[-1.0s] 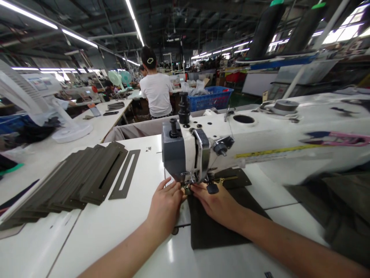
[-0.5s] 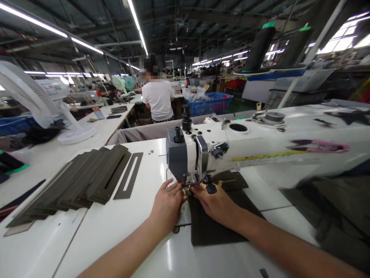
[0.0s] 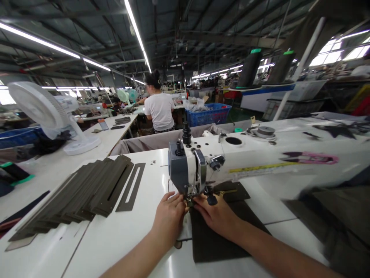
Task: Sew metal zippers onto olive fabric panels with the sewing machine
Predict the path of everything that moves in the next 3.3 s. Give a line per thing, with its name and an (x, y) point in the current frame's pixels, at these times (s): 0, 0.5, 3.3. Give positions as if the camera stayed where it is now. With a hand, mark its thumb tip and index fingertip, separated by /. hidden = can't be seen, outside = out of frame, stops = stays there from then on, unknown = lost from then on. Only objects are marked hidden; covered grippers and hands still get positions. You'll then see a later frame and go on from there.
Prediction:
left hand: (188, 205)/(189, 210) (187, 206)/(188, 211) outside
right hand: (197, 205)/(191, 203) (197, 204)/(192, 206) outside/(209, 274)

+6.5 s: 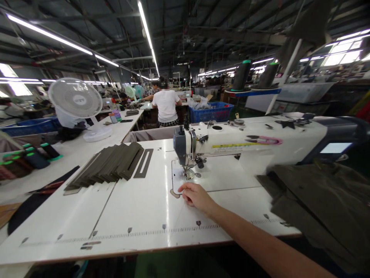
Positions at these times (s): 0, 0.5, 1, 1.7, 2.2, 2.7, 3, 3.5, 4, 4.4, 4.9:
thin dark sewing thread: hidden (187, 175) (186, 182) hidden hidden (189, 172) (191, 170) (188, 168) (191, 171) (197, 169) (189, 173)
right hand: (182, 189)/(180, 190) (183, 172)/(186, 178) (184, 176)/(187, 181) (191, 176)/(188, 183) (195, 176)/(192, 175) (191, 178)/(192, 173) (197, 175)/(194, 174) (196, 176)/(193, 172) (200, 177)/(200, 176) (203, 173)/(200, 168) (199, 177)/(197, 175)

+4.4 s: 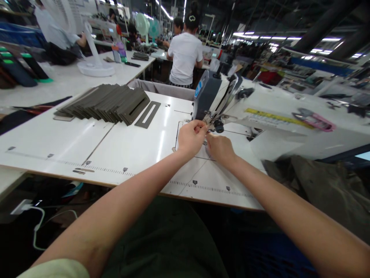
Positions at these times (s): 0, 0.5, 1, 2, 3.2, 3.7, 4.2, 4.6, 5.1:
thin dark sewing thread: (206, 133) (195, 136) (198, 136) (194, 135) stops
left hand: (206, 127)/(206, 129) (189, 137)/(193, 132) (198, 132)/(197, 131) (191, 139)/(194, 134) (190, 141)/(197, 133) (190, 142)/(198, 134) (186, 141)/(197, 134) (184, 142)/(196, 135) (192, 136)/(193, 134)
right hand: (210, 140)/(207, 135) (204, 143)/(201, 141) (206, 146)/(201, 141) (206, 147)/(200, 140) (200, 147)/(196, 142) (199, 147)/(196, 141) (198, 145)/(196, 138) (195, 144)/(195, 137) (196, 149)/(195, 144)

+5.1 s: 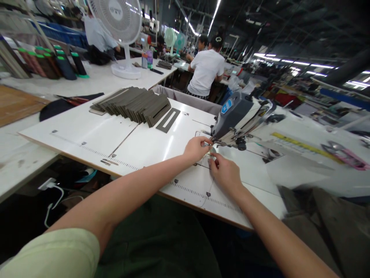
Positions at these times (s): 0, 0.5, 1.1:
left hand: (210, 147)/(211, 146) (219, 146)/(217, 146) (209, 146)/(213, 148)

